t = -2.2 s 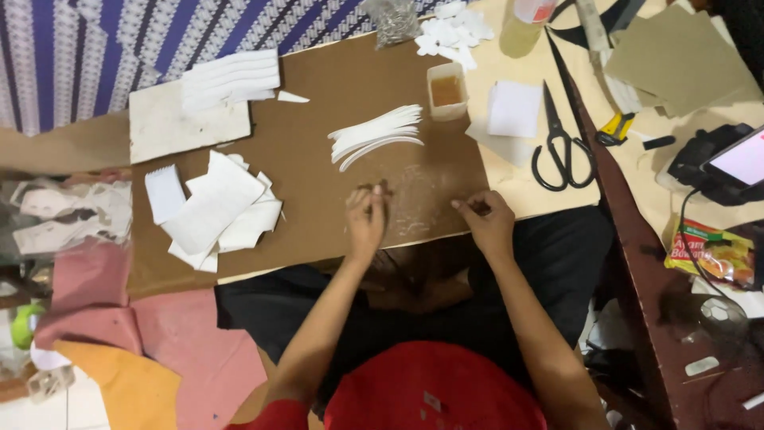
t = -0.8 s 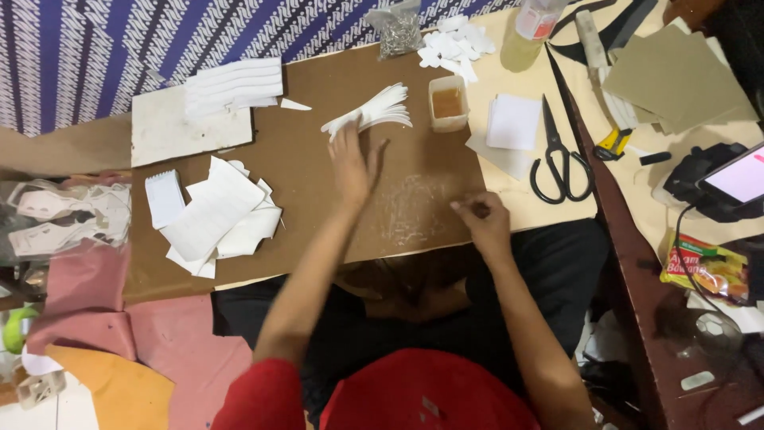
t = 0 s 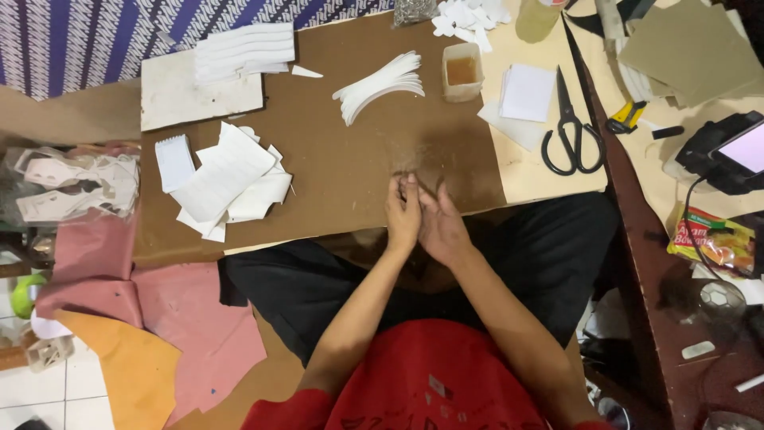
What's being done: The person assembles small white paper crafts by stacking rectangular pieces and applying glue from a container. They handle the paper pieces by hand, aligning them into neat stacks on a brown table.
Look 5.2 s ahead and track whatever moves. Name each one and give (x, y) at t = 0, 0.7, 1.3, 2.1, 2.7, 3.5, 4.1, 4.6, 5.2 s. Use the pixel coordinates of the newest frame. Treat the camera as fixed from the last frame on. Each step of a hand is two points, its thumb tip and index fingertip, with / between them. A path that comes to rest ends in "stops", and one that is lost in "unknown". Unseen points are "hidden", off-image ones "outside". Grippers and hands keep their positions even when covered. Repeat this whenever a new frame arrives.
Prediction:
white paper square: (528, 93) (528, 93) (528, 93) (528, 93) (528, 93) (528, 93) (528, 93) (526, 96) (421, 168)
left hand: (414, 178)/(415, 183) (407, 171)/(412, 175) (395, 169)/(396, 178) (397, 165)/(401, 175) (414, 185)/(416, 178) (443, 214)/(442, 228) (348, 179)/(352, 200) (354, 190)/(361, 187) (382, 179)/(356, 157)
right hand: (442, 178)/(403, 177) (441, 185)/(407, 172) (424, 202)/(414, 194) (419, 212)/(401, 178) (420, 194)/(414, 179) (465, 167)/(423, 163) (485, 116)/(520, 95) (516, 102)/(563, 80) (436, 160)/(440, 157)

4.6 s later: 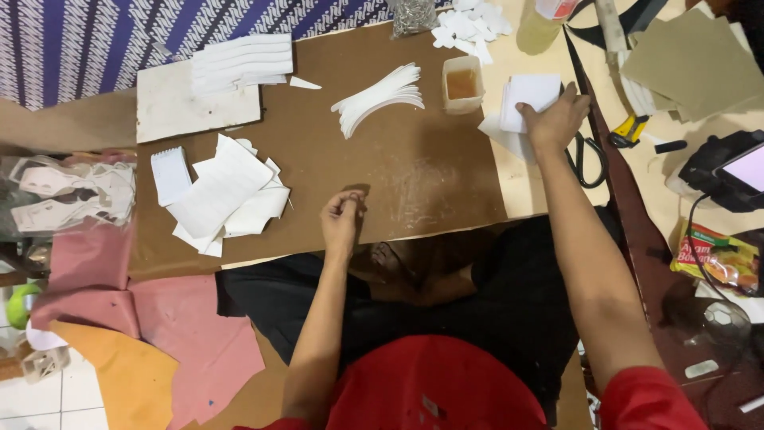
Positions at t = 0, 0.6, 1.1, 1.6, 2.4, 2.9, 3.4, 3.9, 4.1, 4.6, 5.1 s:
white paper square: hidden (422, 177) (423, 191) (422, 184) (411, 200) (412, 191) (412, 177) (417, 177) (412, 177) (347, 174) (384, 201)
white paper square: (532, 103) (425, 178) (425, 192) (423, 185) (414, 200) (414, 192) (414, 177) (419, 178) (417, 177) (501, 159) (424, 152)
left hand: (356, 197)/(362, 194) (385, 187)/(358, 163) (403, 187)/(404, 184) (395, 192)/(400, 190) (412, 195)/(415, 192) (415, 200)/(412, 199) (407, 184)/(415, 187) (417, 185)/(425, 185) (406, 179)/(413, 178) (335, 186)/(332, 177) (368, 205)/(375, 191)
right hand: (521, 107)/(570, 86) (440, 168)/(444, 165) (437, 177)/(456, 161) (410, 203)/(410, 182) (420, 198)/(418, 191) (428, 194)/(429, 191) (427, 190)/(429, 187) (413, 183)/(418, 184) (425, 174)/(431, 177) (522, 147)/(556, 122) (445, 169)/(435, 157)

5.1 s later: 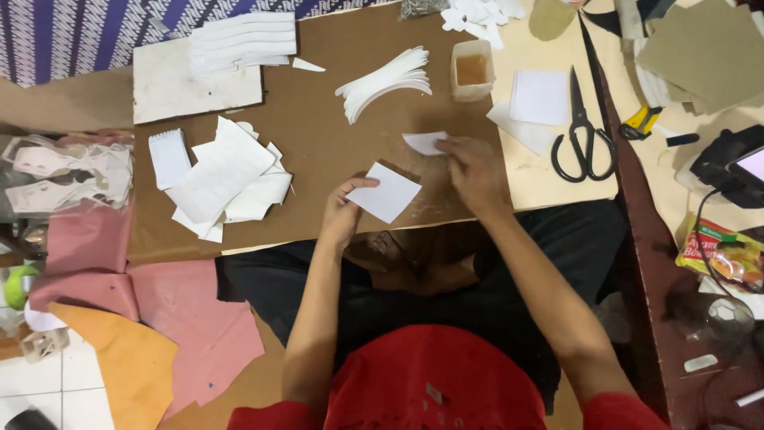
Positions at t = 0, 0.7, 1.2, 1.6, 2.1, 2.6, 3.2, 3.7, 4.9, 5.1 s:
white paper square: (384, 192) (365, 157) stops
white paper square: (427, 143) (439, 201) (450, 189) stops
left hand: (369, 196)/(376, 182) (426, 191)/(414, 168) (434, 200)/(425, 196) (431, 201)/(423, 197) (428, 203)/(421, 197) (430, 202)/(421, 196) (457, 205)/(452, 173) (461, 209)/(454, 171) (451, 201)/(447, 172) (451, 207)/(441, 176)
right hand: (448, 161)/(438, 148) (448, 204)/(456, 200) (468, 196)/(476, 187) (466, 200)/(474, 194) (466, 200)/(473, 193) (462, 203)/(472, 196) (462, 198)/(462, 181) (455, 90)/(479, 59) (480, 135)/(483, 137) (471, 186)/(459, 173)

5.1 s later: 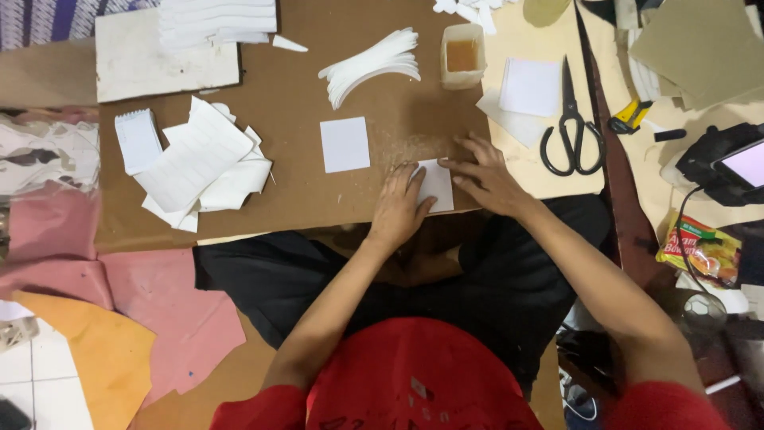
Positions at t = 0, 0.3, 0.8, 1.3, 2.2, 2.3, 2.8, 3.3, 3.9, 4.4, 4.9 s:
right hand: (455, 179)/(443, 165) (455, 184)/(442, 164) (457, 181)/(447, 165) (455, 181)/(443, 161) (463, 213)/(442, 197) (463, 216)/(442, 199) (461, 231)/(442, 210) (447, 188)/(433, 159) (461, 229)/(442, 205) (460, 232)/(442, 208) (453, 212)/(437, 190)

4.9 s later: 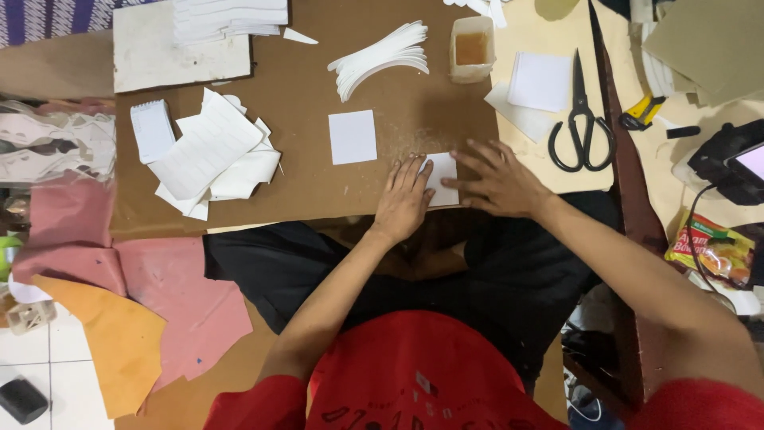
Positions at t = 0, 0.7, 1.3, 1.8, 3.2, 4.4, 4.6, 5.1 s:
left hand: (432, 190)/(430, 162) (434, 191)/(431, 162) (425, 185)/(432, 167) (415, 202)/(407, 170) (387, 172)/(397, 176) stops
right hand: (460, 205)/(444, 182) (460, 177)/(445, 154) (467, 216)/(471, 197) (454, 49)/(468, 33) (436, 187)/(423, 163) (439, 204)/(420, 187) (439, 224)/(420, 203) (436, 212)/(417, 183)

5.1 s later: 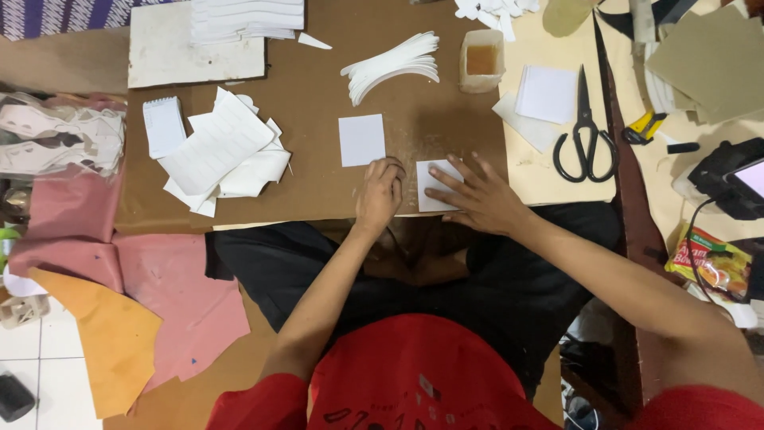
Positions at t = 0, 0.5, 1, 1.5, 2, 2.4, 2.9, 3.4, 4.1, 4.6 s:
right hand: (440, 219)/(424, 190) (435, 249)/(419, 228) (441, 228)/(424, 209) (432, 191)/(420, 166) (440, 235)/(431, 211) (472, 81)/(482, 54) (488, 54)/(486, 50) (476, 108)/(481, 118) (453, 187)/(442, 163) (458, 183)/(444, 164)

